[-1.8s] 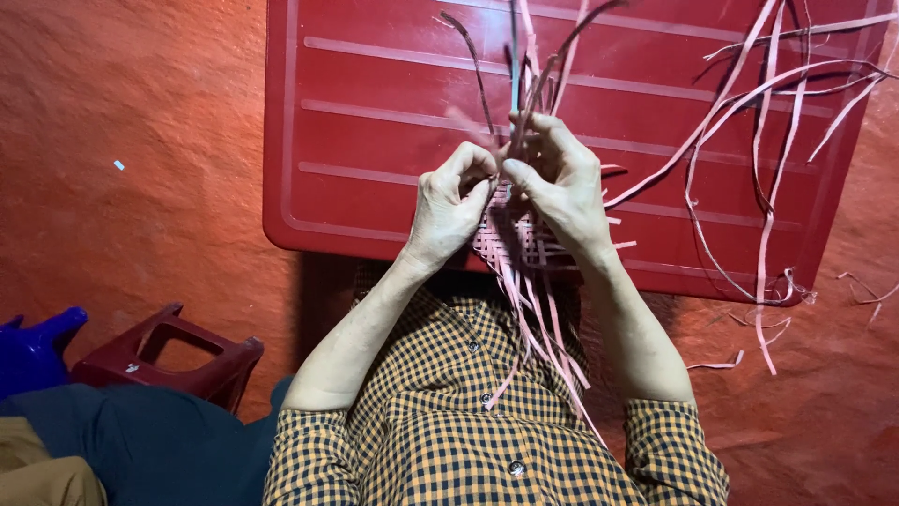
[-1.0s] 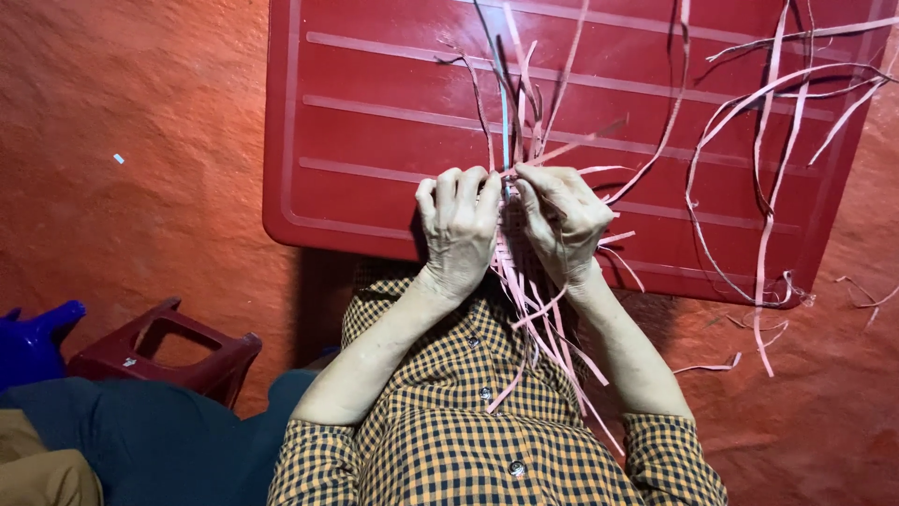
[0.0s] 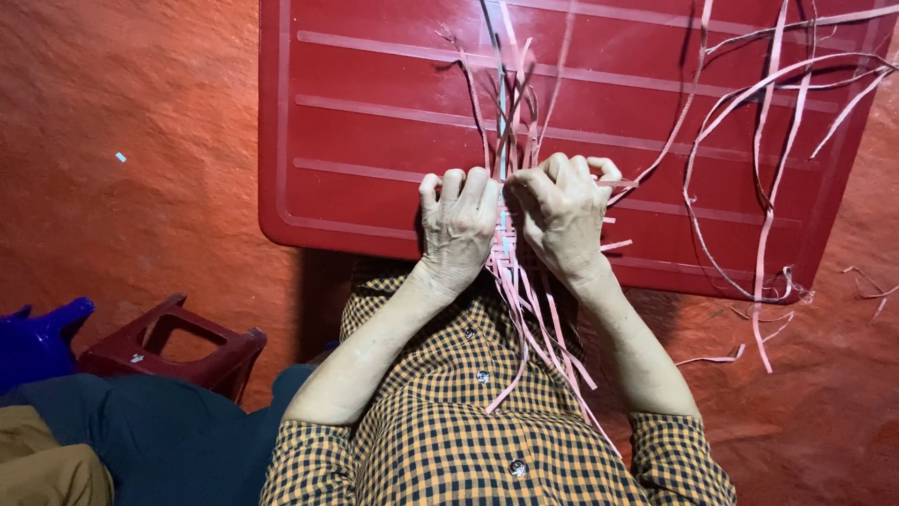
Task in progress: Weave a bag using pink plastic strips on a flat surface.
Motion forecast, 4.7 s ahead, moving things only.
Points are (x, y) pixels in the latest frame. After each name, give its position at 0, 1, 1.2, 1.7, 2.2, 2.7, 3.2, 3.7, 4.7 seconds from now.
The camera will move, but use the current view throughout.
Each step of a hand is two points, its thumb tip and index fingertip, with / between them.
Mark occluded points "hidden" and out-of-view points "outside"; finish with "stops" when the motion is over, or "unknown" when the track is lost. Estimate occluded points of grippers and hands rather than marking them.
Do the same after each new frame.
left hand: (485, 191)/(488, 200) (491, 166)/(481, 172) (506, 162)/(494, 165) (500, 187)/(522, 153) (512, 164)/(518, 143) (519, 165)/(527, 165) (536, 164)/(527, 177) (536, 169)/(522, 182) (532, 177)/(538, 167)
right hand: (514, 184)/(513, 186) (514, 183)/(516, 186) (516, 181)/(516, 183) (524, 183)/(522, 172) (656, 144)/(641, 125) (559, 137)/(560, 113) (582, 130)/(575, 114) (566, 145)/(551, 118) (564, 166)/(568, 159)

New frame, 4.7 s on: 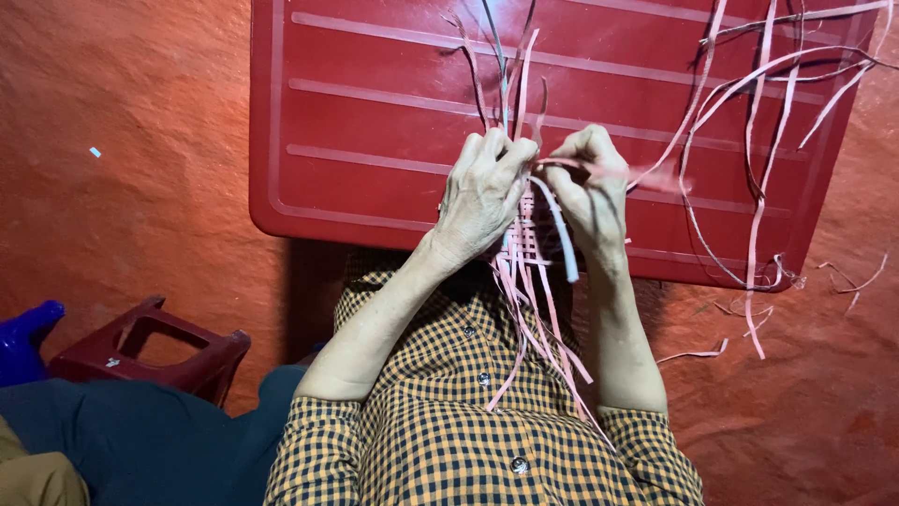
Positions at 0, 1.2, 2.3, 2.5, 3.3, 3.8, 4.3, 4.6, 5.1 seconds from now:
pink woven strip panel: (508, 215) (511, 215) (507, 218) (508, 219) (510, 219) (494, 172) (502, 182) (493, 178) (492, 179)
left hand: (525, 171)/(531, 161) (523, 172)/(521, 174) (520, 179)/(510, 172) (506, 174)/(510, 174) (497, 172)/(512, 168) (484, 166)/(491, 159) (506, 191)/(523, 149) (495, 175)/(522, 124) (490, 185)/(535, 161)
right hand: (555, 161)/(559, 153) (543, 191)/(526, 188) (533, 187)/(545, 169) (532, 189)/(546, 170) (578, 212)/(604, 158) (587, 88)/(624, 56) (534, 224)/(548, 185) (536, 196)/(540, 177) (530, 203)/(528, 186)

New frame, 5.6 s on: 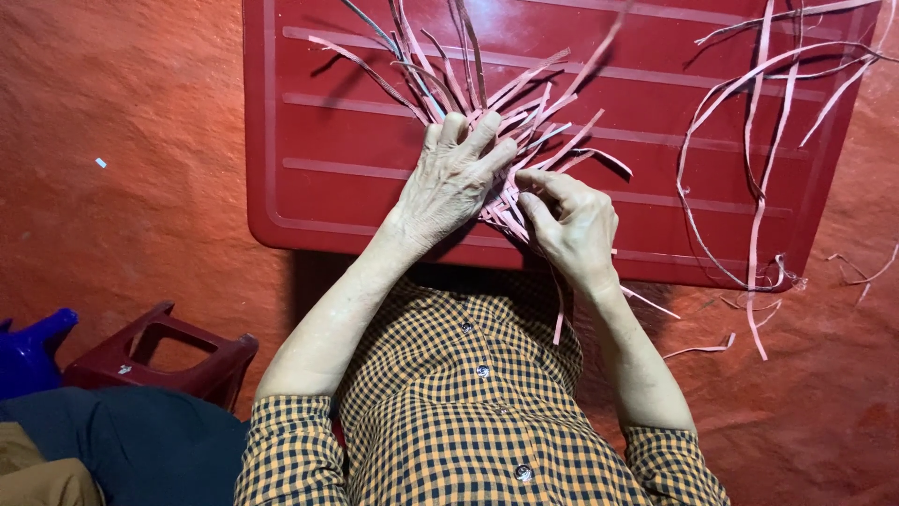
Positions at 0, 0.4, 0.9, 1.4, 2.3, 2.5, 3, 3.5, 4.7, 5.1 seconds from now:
pink woven strip panel: (485, 169) (483, 169) (468, 166) (468, 167) (467, 165) (467, 165) (465, 164) (464, 162) (473, 154) (468, 153)
left hand: (485, 168)/(517, 148) (461, 171)/(490, 150) (481, 218)/(476, 201) (488, 215)/(467, 207) (471, 194)/(467, 197) (468, 192)/(469, 200) (471, 186)/(476, 194) (475, 179)/(479, 194) (488, 182)/(479, 191) (479, 180)/(475, 188)
right hand: (524, 195)/(519, 175) (582, 247)/(583, 196) (587, 301)/(564, 249) (516, 204)/(520, 193) (509, 195)/(526, 181) (512, 192)/(526, 181) (510, 186)/(527, 176) (514, 193)/(524, 174) (512, 161)/(519, 168) (506, 158)/(517, 156)

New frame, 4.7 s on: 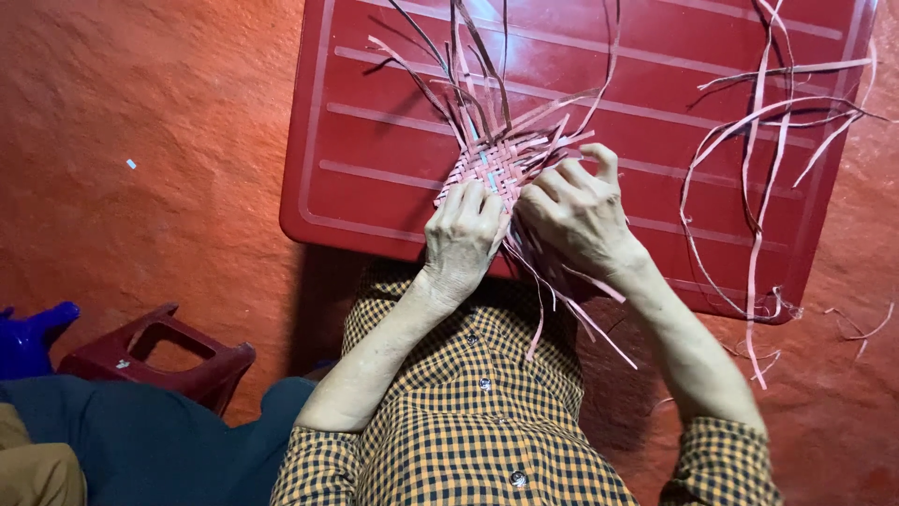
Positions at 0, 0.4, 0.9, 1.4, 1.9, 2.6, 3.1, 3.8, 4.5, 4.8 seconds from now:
left hand: (500, 207)/(490, 215) (491, 205)/(487, 212) (491, 206)/(485, 214) (490, 201)/(483, 214) (490, 200)/(487, 211) (453, 204)/(440, 187) (436, 188)/(435, 158) (438, 184)/(438, 158) (485, 169)/(487, 145) (486, 169)/(487, 147)
right hand: (523, 189)/(530, 195) (518, 186)/(528, 185) (513, 187)/(527, 183) (514, 191)/(525, 184) (524, 192)/(528, 183) (564, 224)/(556, 220) (571, 216)/(564, 197) (525, 180)/(528, 128) (506, 181)/(520, 140) (542, 187)/(532, 161)

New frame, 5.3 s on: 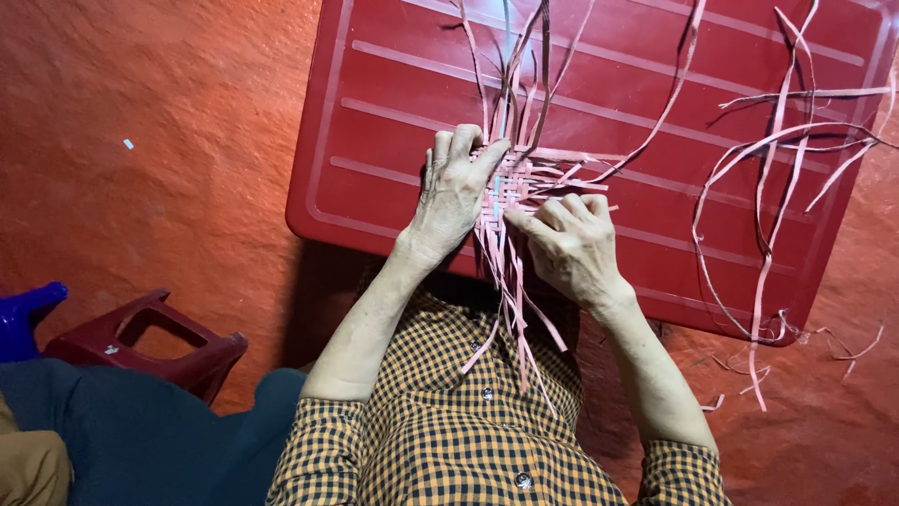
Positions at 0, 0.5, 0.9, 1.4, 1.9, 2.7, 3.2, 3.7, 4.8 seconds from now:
left hand: (484, 175)/(504, 150) (486, 173)/(506, 151) (493, 165)/(511, 152) (495, 167)/(514, 146) (484, 132)/(480, 99) (491, 145)/(493, 142) (487, 143)/(487, 154) (479, 159)/(478, 160) (462, 164)/(479, 157)
right hand: (537, 225)/(512, 215) (551, 183)/(537, 154) (533, 204)/(536, 176) (527, 180)/(517, 151) (539, 172)/(515, 148) (522, 163)/(522, 134) (516, 155)/(507, 148) (512, 158)/(500, 158) (520, 166)/(500, 164)

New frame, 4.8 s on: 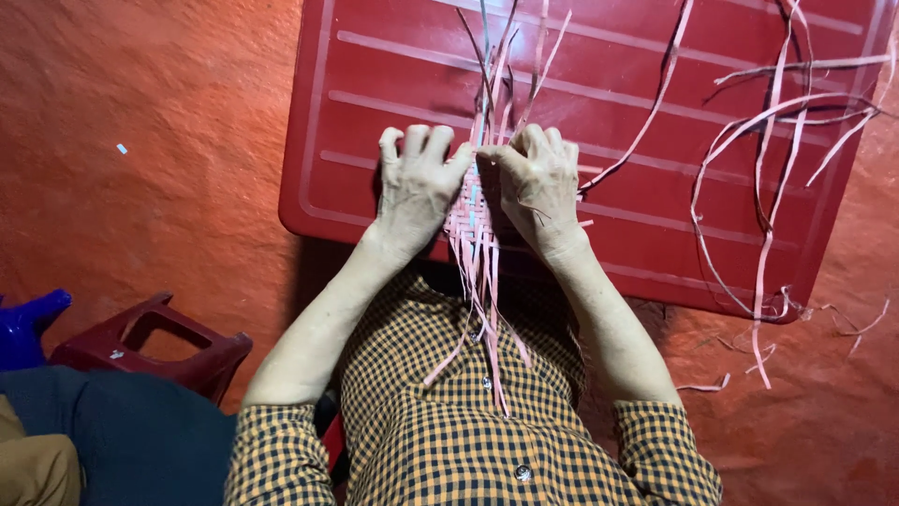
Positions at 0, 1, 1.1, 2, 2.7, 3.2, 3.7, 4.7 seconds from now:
pink woven strip panel: (472, 195) (484, 193) (481, 193) (472, 194) (472, 205) (466, 212) (464, 220) (474, 212)
left hand: (448, 161)/(465, 154) (486, 140)/(484, 139) (485, 141)/(484, 139) (465, 143)/(461, 144) (475, 159)/(457, 174) (472, 194)/(455, 173) (473, 193)/(452, 192) (458, 148)/(457, 158)
right hand: (508, 161)/(487, 159) (517, 143)/(502, 131) (507, 137)/(497, 123) (487, 145)/(485, 145) (500, 147)/(510, 146) (487, 162)/(490, 158) (479, 178)/(475, 174) (489, 171)/(487, 167)

